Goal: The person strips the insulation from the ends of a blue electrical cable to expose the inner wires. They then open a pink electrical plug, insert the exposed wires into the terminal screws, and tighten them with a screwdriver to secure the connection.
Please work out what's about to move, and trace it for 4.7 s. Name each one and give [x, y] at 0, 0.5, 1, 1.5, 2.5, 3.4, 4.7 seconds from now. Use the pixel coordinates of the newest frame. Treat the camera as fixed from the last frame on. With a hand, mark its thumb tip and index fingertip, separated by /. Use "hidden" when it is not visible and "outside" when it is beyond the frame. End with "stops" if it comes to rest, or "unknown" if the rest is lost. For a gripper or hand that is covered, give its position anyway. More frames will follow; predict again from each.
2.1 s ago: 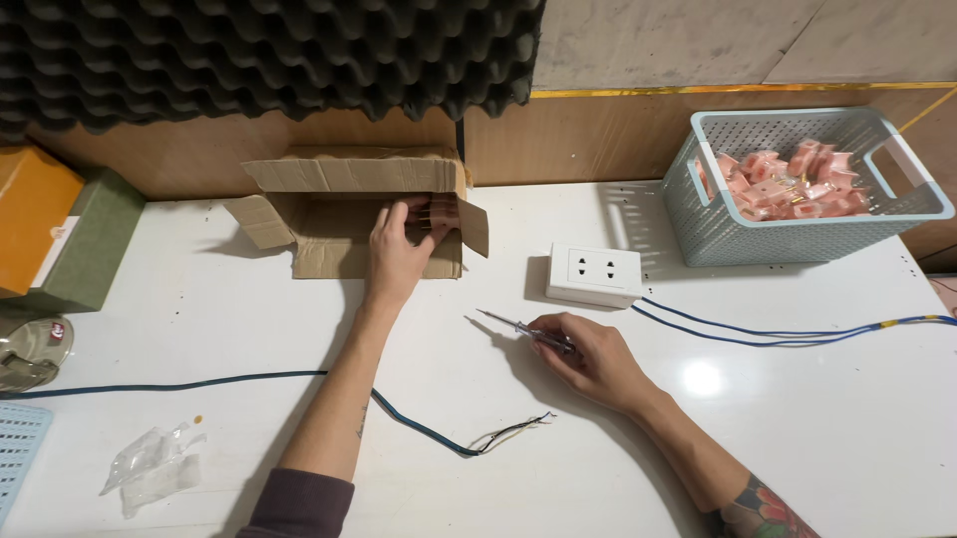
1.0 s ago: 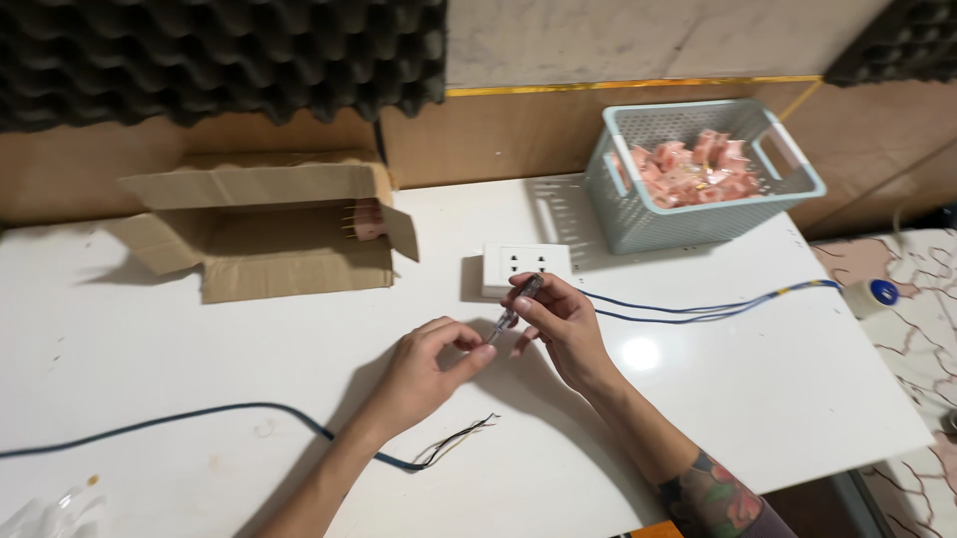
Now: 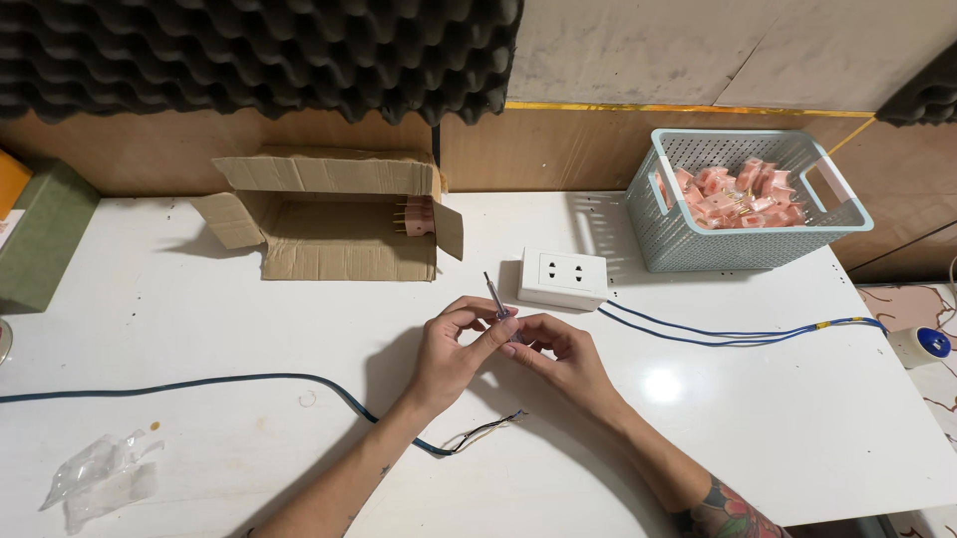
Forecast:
clear-handled tester screwdriver: [499, 306] [496, 319] [670, 341] [638, 351] [635, 351] [645, 351] [645, 351]
dark blue cable with stripped wire ends: [269, 375] [269, 375] [269, 375] [269, 375] [288, 379] [275, 362] [274, 344]
left hand: [515, 325]/[515, 327] [457, 277]/[460, 268] [475, 378]/[480, 350] [439, 339]/[446, 317] [478, 437]/[478, 446] [470, 355]/[467, 363] [476, 360]/[483, 365]
right hand: [503, 349]/[506, 329] [506, 356]/[509, 343] [671, 368]/[683, 350] [670, 373]/[669, 353] [635, 378]/[633, 354] [509, 361]/[503, 349] [523, 352]/[521, 327]

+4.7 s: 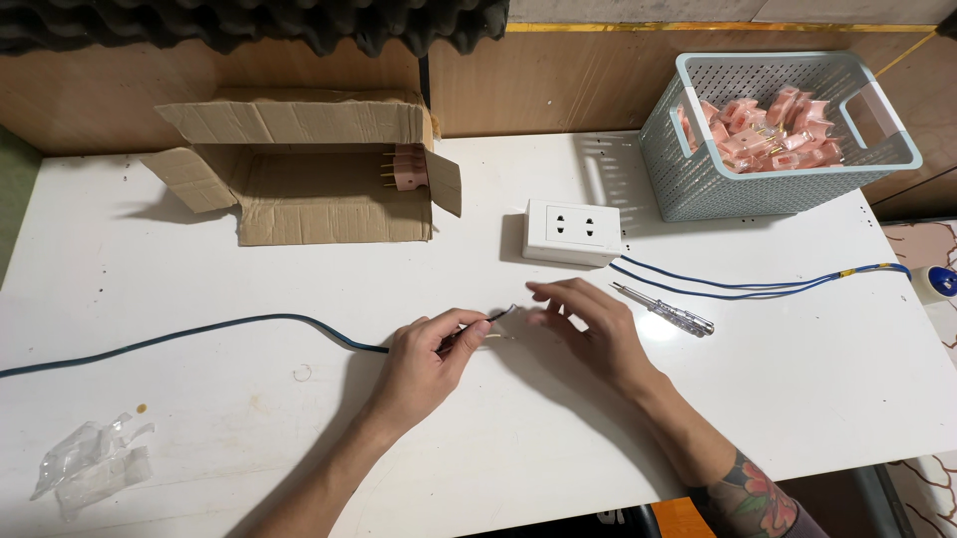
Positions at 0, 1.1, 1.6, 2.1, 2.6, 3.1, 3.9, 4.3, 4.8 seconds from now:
left hand: [484, 327]/[491, 332] [501, 341]/[512, 343] [492, 334]/[499, 325] [501, 341]/[508, 334] [500, 340]/[507, 338] [504, 342]/[509, 345] [504, 342]/[511, 339] [499, 345]/[510, 337] [496, 341]/[508, 332]
right hand: [534, 316]/[531, 289] [520, 329]/[515, 326] [514, 335]/[512, 317] [521, 331]/[520, 330] [520, 330]/[516, 325] [524, 337]/[521, 335] [522, 328]/[520, 327] [520, 327]/[520, 333] [539, 336]/[536, 306]

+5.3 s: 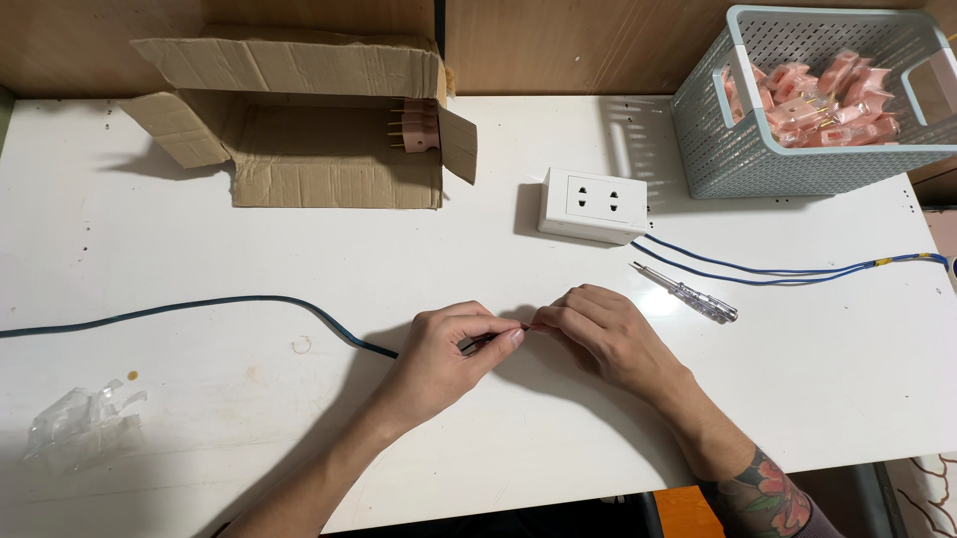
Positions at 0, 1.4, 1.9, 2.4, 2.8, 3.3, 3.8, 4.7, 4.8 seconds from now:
left hand: [512, 333]/[523, 325] [517, 344]/[526, 345] [517, 341]/[525, 343] [521, 345]/[529, 321] [503, 325]/[505, 290] [506, 329]/[509, 293] stops
right hand: [543, 321]/[540, 323] [538, 335]/[554, 350] [549, 341]/[544, 318] [552, 323]/[551, 330] [536, 333]/[533, 309] [542, 320]/[534, 319] [538, 328]/[530, 327] stops

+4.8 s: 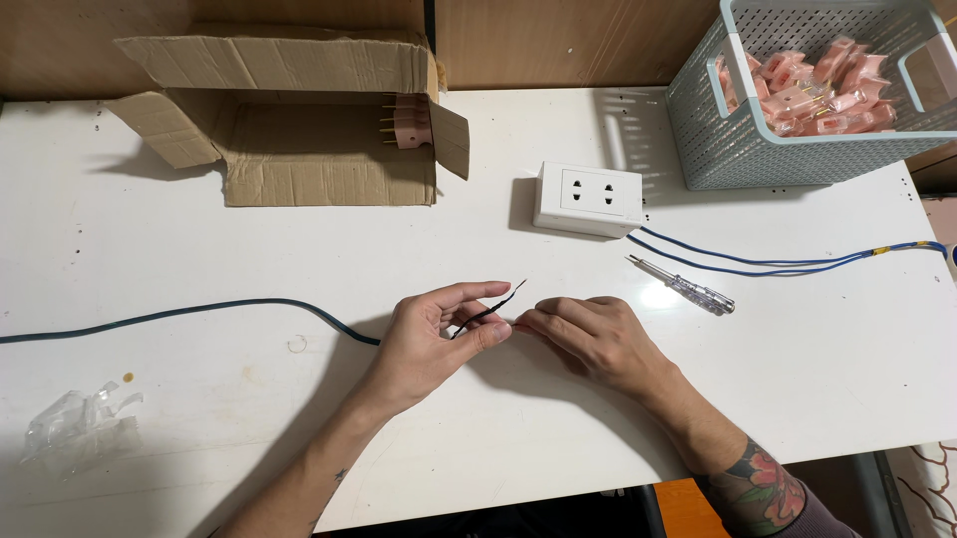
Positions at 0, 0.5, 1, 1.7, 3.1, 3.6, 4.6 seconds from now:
left hand: [505, 329]/[508, 287] [495, 329]/[501, 285] [496, 335]/[497, 289] [498, 331]/[509, 308] [506, 348]/[508, 294] [503, 344]/[507, 336] [518, 352]/[509, 356]
right hand: [531, 324]/[522, 320] [529, 327]/[520, 306] [548, 301]/[539, 306] [556, 289]/[552, 252] [527, 310]/[523, 306] [527, 307]/[524, 299] [505, 339]/[501, 326]

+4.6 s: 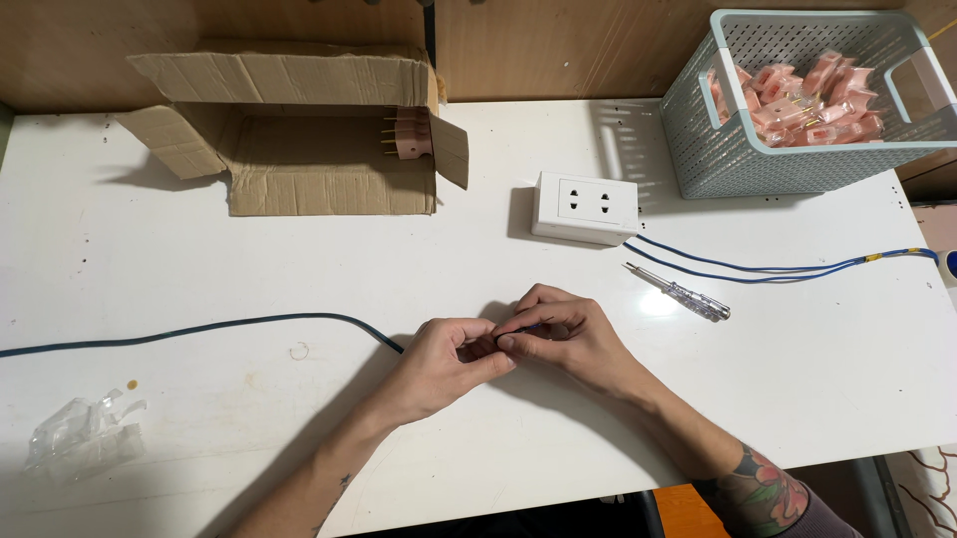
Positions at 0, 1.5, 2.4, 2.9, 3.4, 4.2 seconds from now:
dark blue cable with stripped wire ends: [280, 315] [296, 293] [290, 284] [291, 286] [294, 288] [293, 295]
left hand: [516, 358]/[507, 362] [503, 324]/[504, 360] [498, 320]/[508, 335] [473, 343]/[481, 366] [467, 359]/[494, 367] [505, 348]/[500, 351]
right hand: [503, 345]/[499, 333] [535, 323]/[529, 309] [533, 331]/[517, 307] [524, 324]/[513, 312] [529, 325]/[522, 320] [529, 347]/[508, 325]

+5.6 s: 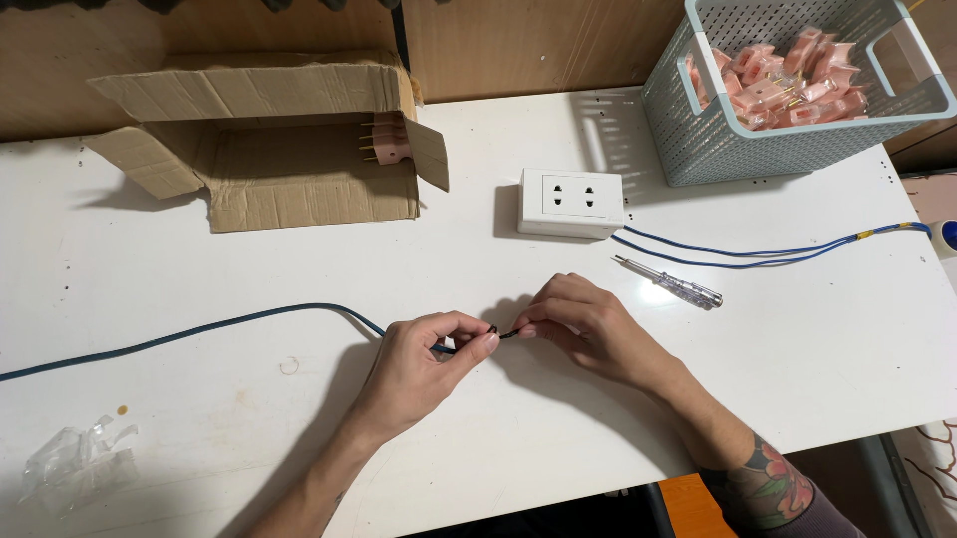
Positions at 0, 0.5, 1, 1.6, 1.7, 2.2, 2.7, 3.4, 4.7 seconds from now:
left hand: [490, 341]/[494, 342] [495, 351]/[501, 344] [485, 339]/[492, 322] [489, 344]/[500, 325] [491, 343]/[502, 335] [503, 340]/[501, 379] [501, 343]/[501, 377] [502, 347]/[494, 384] [489, 332]/[484, 357]
right hand: [523, 330]/[521, 327] [525, 327]/[511, 312] [529, 322]/[523, 317] [539, 310]/[536, 308] [529, 318]/[524, 315] [535, 328]/[525, 331] [554, 317]/[541, 293] [543, 320]/[549, 326] [529, 356]/[526, 331]

